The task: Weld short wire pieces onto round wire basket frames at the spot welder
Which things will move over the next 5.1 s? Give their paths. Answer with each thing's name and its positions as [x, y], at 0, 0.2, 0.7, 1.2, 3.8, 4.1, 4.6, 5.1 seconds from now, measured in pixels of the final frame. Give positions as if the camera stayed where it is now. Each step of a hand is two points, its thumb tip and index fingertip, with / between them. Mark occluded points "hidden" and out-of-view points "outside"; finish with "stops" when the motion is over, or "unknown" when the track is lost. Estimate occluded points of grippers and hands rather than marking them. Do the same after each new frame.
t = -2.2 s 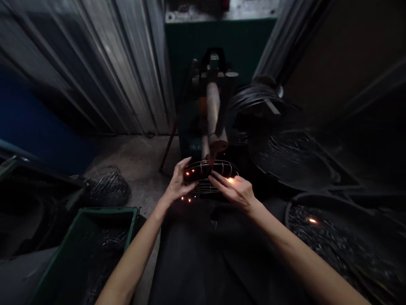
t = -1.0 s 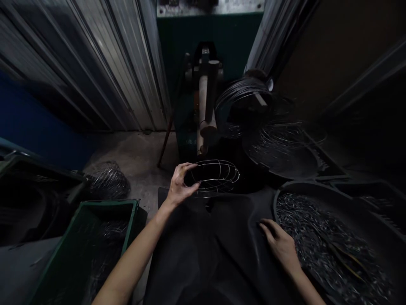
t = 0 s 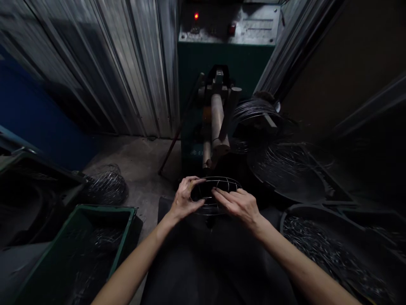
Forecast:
round wire basket frame: [214, 194] [216, 194] [214, 185] [212, 181] [219, 193] [224, 199] [216, 196] [214, 192]
short wire piece: [212, 186] [213, 185] [211, 177] [211, 174] hidden hidden hidden hidden
short wire piece: hidden hidden hidden hidden [305, 247] [228, 201] [212, 190] [214, 184]
left hand: [203, 197]/[205, 180] [203, 196]/[204, 180] [202, 189]/[203, 173] [200, 184]/[202, 169] [205, 195]/[207, 177] [210, 202]/[216, 184] [204, 200]/[208, 182] [203, 196]/[206, 178]
right hand: [223, 194]/[212, 191] [221, 194]/[211, 191] [218, 187]/[211, 185] [217, 182]/[208, 181] [295, 246]/[292, 235] [234, 207]/[227, 199] [224, 200]/[214, 195] [225, 194]/[214, 192]

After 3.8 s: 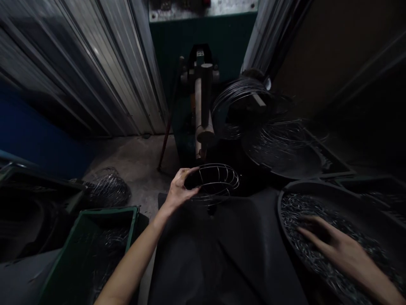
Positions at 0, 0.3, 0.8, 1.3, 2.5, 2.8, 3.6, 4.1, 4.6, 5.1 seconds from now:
round wire basket frame: [213, 182] [216, 187] [209, 186] [207, 182] [204, 168] [205, 170] [213, 191] [218, 206] [214, 191] [208, 178]
short wire piece: [299, 223] [221, 188] [204, 180] [206, 174] [201, 163] [202, 163] hidden hidden hidden hidden
short wire piece: hidden hidden hidden hidden hidden hidden hidden [264, 225] [212, 184] [204, 172]
left hand: [199, 186]/[198, 168] [204, 191]/[208, 173] [198, 191]/[199, 172] [197, 186]/[197, 169] [192, 176]/[194, 159] [193, 177]/[190, 158] [195, 197]/[194, 180] [205, 203]/[204, 188] [203, 194]/[206, 177] [196, 182]/[196, 166]
right hand: [289, 223]/[286, 212] [227, 194]/[220, 186] [218, 188]/[207, 185] [217, 182]/[206, 182] [212, 170]/[202, 170] [216, 172]/[202, 172] [317, 253]/[317, 254] [268, 223]/[266, 222] [221, 192]/[210, 186] [216, 180]/[203, 177]

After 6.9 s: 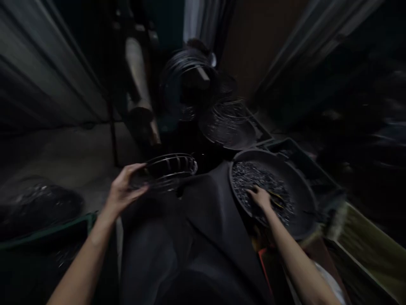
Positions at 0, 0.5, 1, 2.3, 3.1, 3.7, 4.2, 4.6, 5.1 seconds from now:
round wire basket frame: [165, 172] [182, 192] [176, 183] [158, 159] [162, 162] [160, 169] [167, 172] [162, 168] [160, 161]
short wire piece: hidden [220, 186] [169, 180] [156, 154] hidden hidden hidden hidden hidden
short wire piece: hidden hidden hidden hidden hidden hidden [162, 165] [158, 161] [158, 153]
left hand: [152, 184]/[147, 165] [167, 197]/[170, 177] [161, 192]/[161, 171] [145, 169]/[138, 146] [144, 176]/[129, 156] [145, 179]/[140, 163] [154, 180]/[153, 161] [150, 175]/[147, 157] [148, 168]/[145, 151]
right hand: [250, 188]/[251, 190] [221, 191]/[219, 180] [179, 187]/[172, 184] [168, 160]/[159, 162] [241, 184]/[243, 183] [253, 182]/[253, 185] [171, 175]/[161, 167] [170, 168]/[159, 167] [167, 161]/[158, 162]

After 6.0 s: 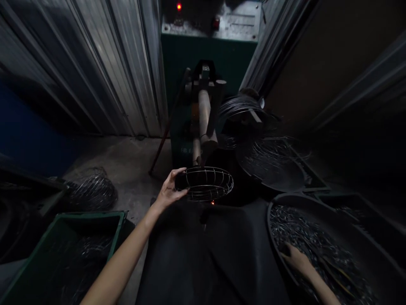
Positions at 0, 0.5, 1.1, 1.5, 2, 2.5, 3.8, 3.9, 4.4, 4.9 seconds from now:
round wire basket frame: [204, 183] [205, 185] [210, 189] [212, 192] [208, 187] [205, 178] [206, 190] stops
short wire piece: hidden hidden [250, 224] [211, 185] [205, 180] [203, 170] hidden hidden hidden hidden
short wire piece: hidden hidden hidden hidden hidden hidden hidden [284, 232] [230, 208] [204, 184]
left hand: [188, 187]/[185, 169] [189, 188]/[189, 173] [196, 191]/[200, 175] [198, 196]/[206, 179] [196, 191]/[200, 174] [195, 183]/[198, 167] [190, 192]/[190, 177] [194, 194]/[196, 179] [199, 196]/[204, 180] [198, 194]/[200, 178]
right hand: [277, 243]/[281, 245] [296, 248]/[300, 255] [252, 228]/[249, 221] [217, 194]/[210, 186] [214, 188]/[205, 184] [212, 180]/[204, 178] [303, 248]/[304, 249] [287, 235]/[286, 232] [235, 210]/[231, 207] [214, 192]/[203, 187]

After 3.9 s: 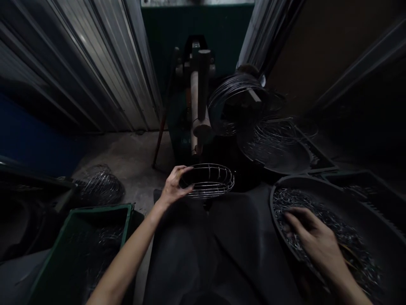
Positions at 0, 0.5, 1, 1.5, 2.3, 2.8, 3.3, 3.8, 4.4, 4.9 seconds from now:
round wire basket frame: [207, 180] [206, 181] [203, 180] [202, 178] [199, 167] [200, 167] [203, 179] [210, 181] [204, 181] [202, 174]
short wire piece: [283, 212] [227, 193] [200, 173] [198, 169] [196, 160] hidden hidden hidden hidden hidden
short wire piece: hidden hidden hidden hidden hidden hidden hidden [270, 201] [199, 175] [196, 169]
left hand: [192, 183]/[192, 168] [197, 185]/[200, 168] [195, 183]/[195, 167] [193, 181]/[192, 165] [191, 171]/[190, 156] [184, 174]/[176, 153] [187, 184]/[187, 167] [194, 185]/[198, 168] [191, 185]/[196, 166] [190, 180]/[193, 162]
right hand: [286, 214]/[285, 211] [232, 195]/[228, 192] [211, 179]/[199, 176] [210, 176]/[198, 174] [205, 166]/[196, 165] [279, 202]/[282, 202] [292, 239]/[291, 240] [271, 204]/[267, 197] [210, 181]/[198, 179] [206, 175]/[198, 174]

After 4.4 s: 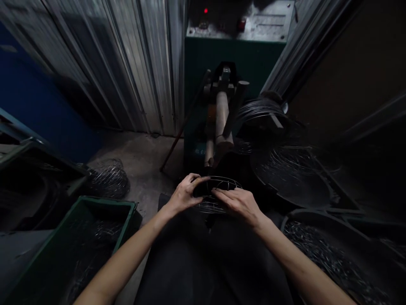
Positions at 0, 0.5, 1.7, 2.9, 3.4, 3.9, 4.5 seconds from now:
round wire basket frame: [216, 194] [214, 187] [210, 179] [219, 191] [223, 195] [219, 192] [216, 184]
short wire piece: hidden hidden hidden [290, 245] [222, 195] [215, 182] [213, 176]
left hand: [201, 196]/[209, 178] [201, 190]/[207, 173] [192, 185]/[187, 165] [203, 193]/[204, 176] [208, 197]/[216, 181] [205, 193]/[209, 176] [203, 187]/[206, 170]
right hand: [222, 196]/[210, 191] [218, 189]/[210, 186] [296, 253]/[296, 250] [291, 251]/[288, 244] [226, 202]/[222, 193] [225, 194]/[212, 187] [221, 188]/[210, 182]

